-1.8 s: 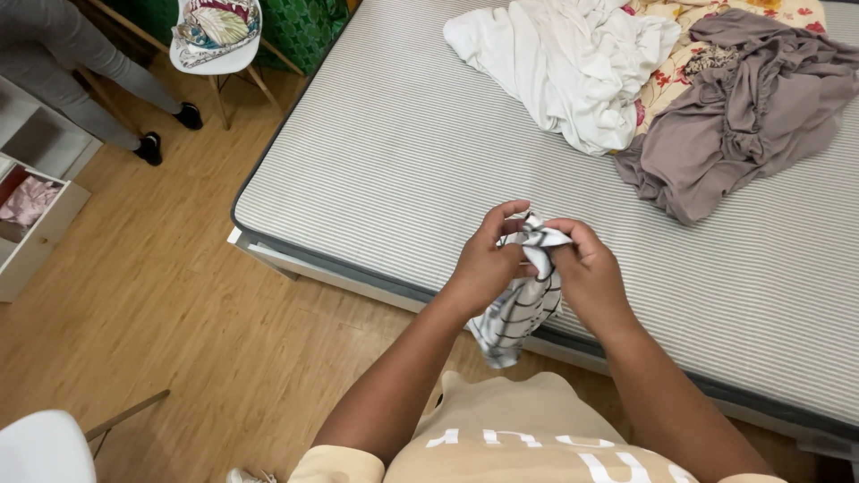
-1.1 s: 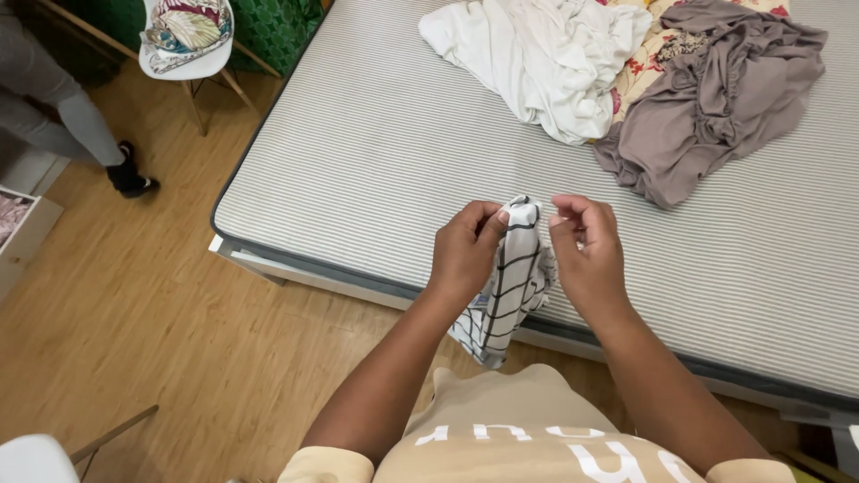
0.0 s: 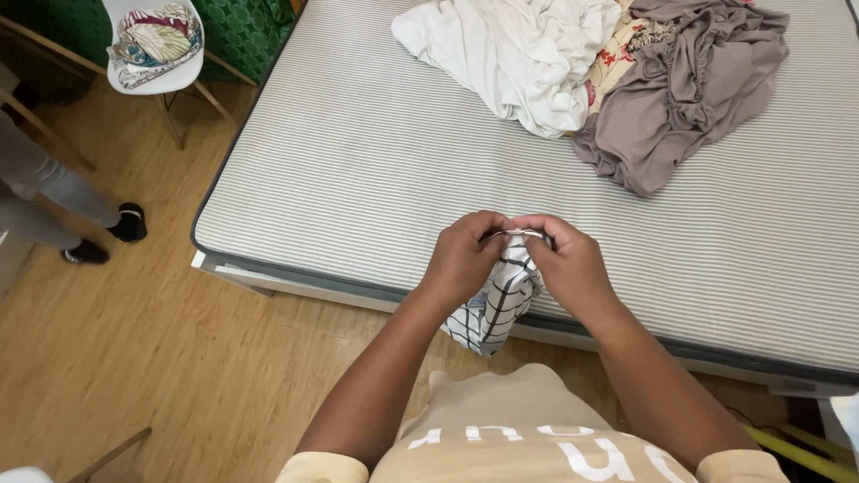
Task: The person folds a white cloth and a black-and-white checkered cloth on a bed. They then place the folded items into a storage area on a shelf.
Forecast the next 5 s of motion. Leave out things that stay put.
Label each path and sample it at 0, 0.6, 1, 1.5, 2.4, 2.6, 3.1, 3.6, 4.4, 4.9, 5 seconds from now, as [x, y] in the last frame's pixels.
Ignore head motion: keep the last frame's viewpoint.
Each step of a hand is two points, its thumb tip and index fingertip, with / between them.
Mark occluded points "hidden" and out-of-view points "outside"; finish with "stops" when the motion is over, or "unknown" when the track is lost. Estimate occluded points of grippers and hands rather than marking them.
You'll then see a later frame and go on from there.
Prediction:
black-and-white checkered cloth: [499, 293] [507, 283] [531, 257] [527, 251] [560, 148] [565, 161] [538, 238] [521, 265] [513, 138] [536, 161] [537, 171]
left hand: [507, 239]/[510, 228] [486, 230]/[493, 218] [430, 225]/[433, 218] [389, 204]/[396, 192] [372, 50]/[366, 16] [419, 104]/[426, 89] [407, 233]/[401, 224] [397, 285]/[414, 281] [353, 64]/[342, 44] [432, 256]/[443, 238] [461, 280]/[469, 268]
right hand: [525, 243]/[515, 222] [542, 228]/[543, 220] [669, 190]/[676, 186] [734, 202]/[740, 198] outside [802, 180]/[819, 166] [685, 292]/[688, 279] [647, 341]/[631, 327] [710, 97]/[709, 74] [713, 191]/[691, 178] [670, 242]/[655, 247]

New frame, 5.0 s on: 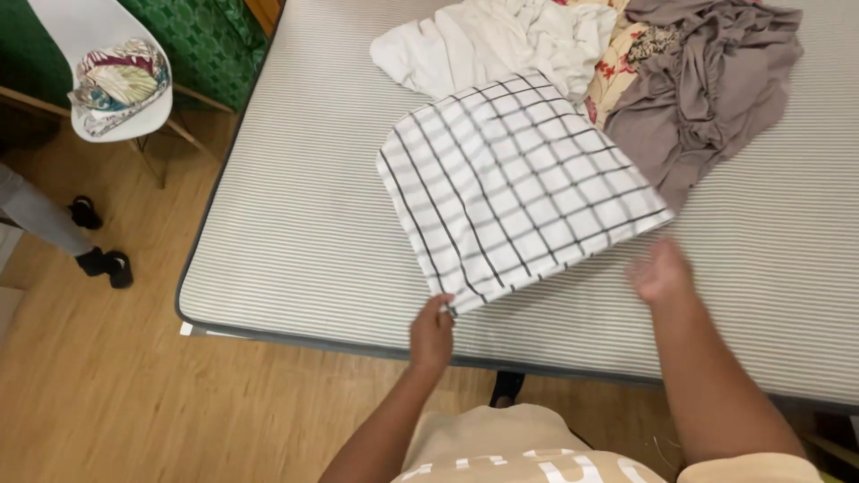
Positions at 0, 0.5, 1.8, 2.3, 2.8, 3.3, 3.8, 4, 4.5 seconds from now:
black-and-white checkered cloth: [510, 185] [468, 240] [475, 255] [468, 251] [460, 248] [450, 249] [456, 246] [453, 247] [452, 240]
left hand: [441, 311]/[449, 296] [528, 344]/[523, 330] [505, 304]/[509, 293] [482, 316]/[485, 310] [465, 315]/[469, 312] [460, 314]/[464, 311] [458, 312]/[461, 309] [458, 314]/[463, 309] [476, 315]/[479, 299]
right hand: [660, 239]/[646, 243] [535, 319]/[526, 328] [549, 309]/[548, 310] [544, 318]/[539, 314] [528, 314]/[523, 310] [515, 303]/[510, 302] [494, 297]/[490, 293] [487, 311]/[480, 299] [489, 313]/[479, 298]

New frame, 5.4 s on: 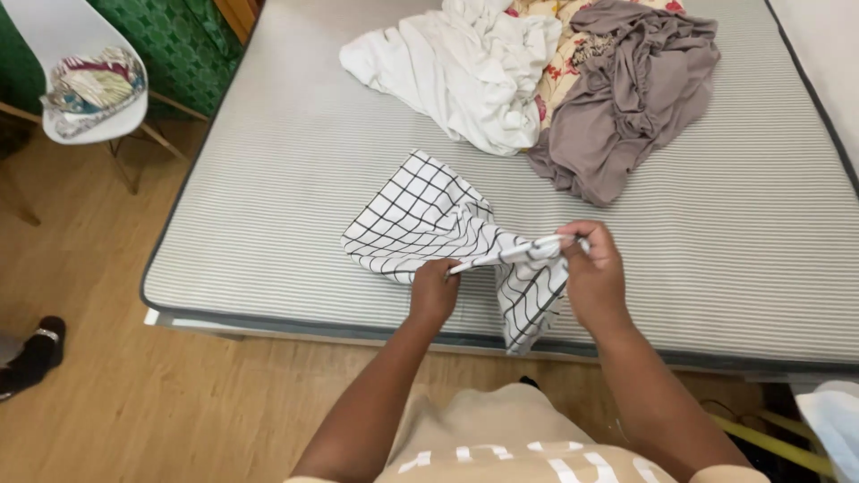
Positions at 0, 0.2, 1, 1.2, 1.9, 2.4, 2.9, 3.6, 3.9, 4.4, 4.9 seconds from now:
black-and-white checkered cloth: [463, 241] [492, 243] [525, 257] [523, 245] [524, 215] [505, 214] [504, 123] [472, 230] [478, 240] [478, 251] [484, 231]
left hand: [457, 273]/[459, 263] [488, 263]/[489, 255] [513, 243]/[515, 232] [469, 238]/[471, 228] [383, 210]/[381, 197] [365, 161]/[373, 167] [322, 137]/[320, 121] [337, 305]/[336, 297] [345, 320]/[321, 330] [306, 344]/[302, 348] [459, 284]/[455, 262]
right hand: [563, 238]/[560, 234] [598, 226]/[585, 221] [574, 222]/[562, 211] [590, 191]/[583, 183] [616, 163]/[616, 159] [607, 193]/[599, 183] [644, 171]/[623, 165] [589, 323]/[580, 315] [598, 333]/[610, 326] [613, 347]/[607, 339] [482, 293]/[472, 276]

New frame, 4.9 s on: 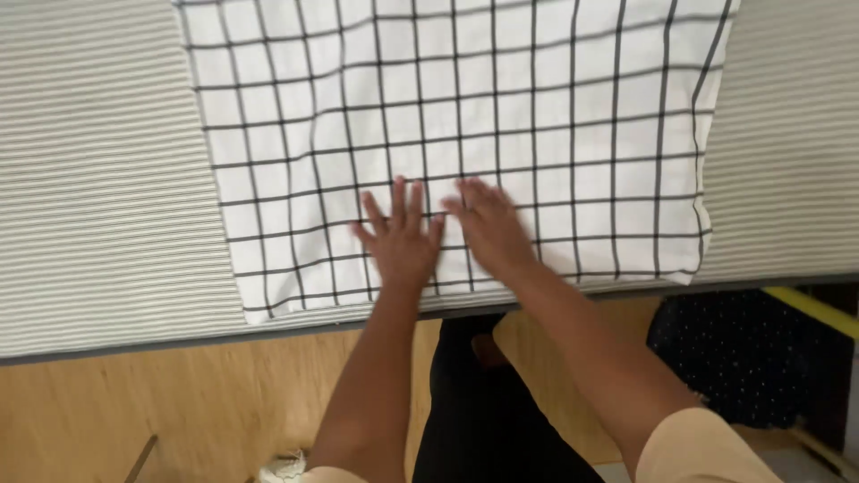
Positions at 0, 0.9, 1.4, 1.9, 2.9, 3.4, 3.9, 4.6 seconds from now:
black-and-white checkered cloth: [463, 127] [463, 127] [463, 127] [463, 127] [463, 127] [463, 127] [463, 127] [473, 143]
left hand: [437, 228]/[422, 192] [327, 209]/[276, 197] [358, 121]/[343, 88] [387, 105]/[378, 62] [271, 70]/[236, 42] [318, 146]/[269, 120] [375, 276]/[360, 247] [299, 307]/[300, 290]
right hand: [475, 232]/[453, 211] [599, 203]/[609, 174] [463, 110]/[461, 77] [443, 85]/[434, 65] [584, 43]/[600, 4] [655, 71]/[649, 49] [567, 276]/[562, 248] [679, 279]/[664, 270]

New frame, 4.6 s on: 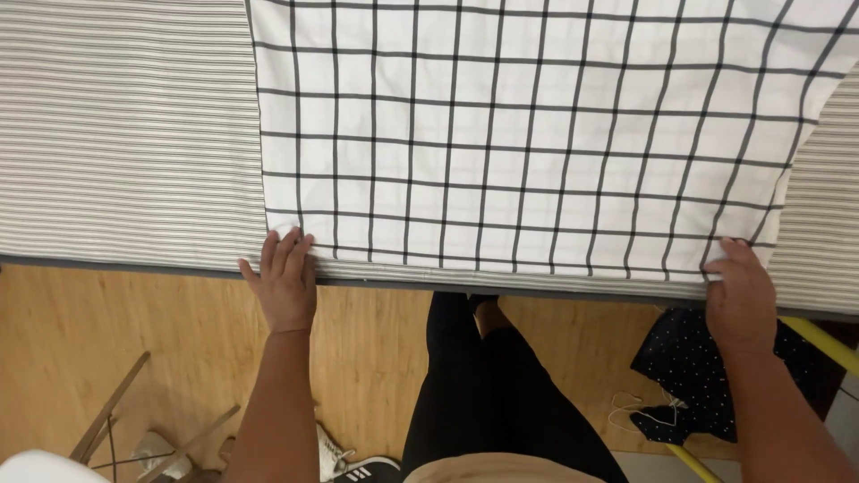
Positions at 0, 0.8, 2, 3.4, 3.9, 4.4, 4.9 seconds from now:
black-and-white checkered cloth: [526, 101] [535, 66] [533, 38] [522, 26] [522, 46] outside [521, 27]
left hand: [306, 262]/[309, 244] [264, 149]/[253, 156] [459, 155]/[452, 114] [296, 72]/[268, 43] [332, 80]/[311, 63] outside outside
right hand: [720, 282]/[706, 271] [817, 181]/[810, 170] [544, 149]/[553, 123] [740, 97]/[763, 70] [653, 113]/[685, 89] outside outside

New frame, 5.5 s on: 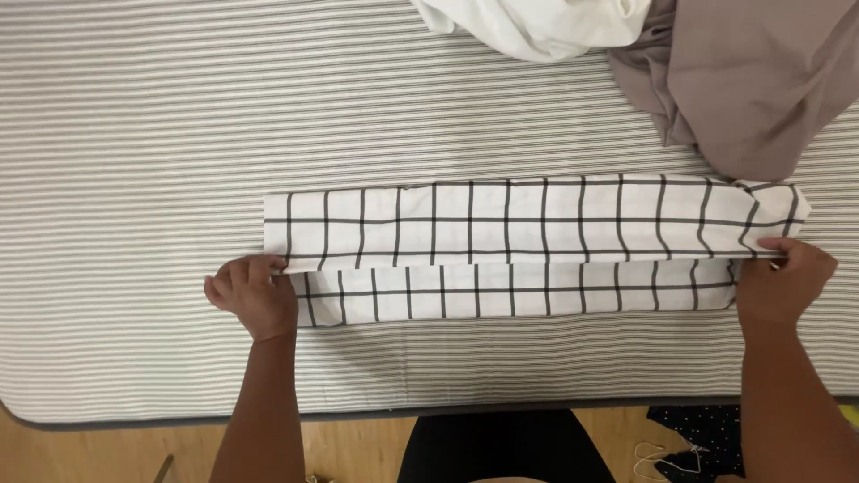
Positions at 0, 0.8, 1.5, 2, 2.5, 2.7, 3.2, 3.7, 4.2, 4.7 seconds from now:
black-and-white checkered cloth: [523, 251] [502, 264] [502, 264] [487, 269] [493, 263] [524, 263] [588, 247] [591, 227] [583, 213] [583, 213]
left hand: [275, 273]/[281, 270] [430, 252]/[417, 218] [241, 284]/[216, 270] [275, 289]/[264, 303] [293, 295]/[250, 254] [379, 318]/[367, 268] [496, 298]/[506, 271] [467, 273]/[461, 237] [458, 245]/[450, 210] [449, 211]/[432, 175]
right hand: [763, 266]/[760, 261] [439, 243]/[429, 221] [440, 259]/[435, 231] [415, 296]/[414, 259] [406, 307]/[414, 261] [438, 293]/[434, 259] [540, 257]/[523, 253] [526, 250]/[533, 225] [541, 238]/[553, 203] [478, 215]/[491, 180]

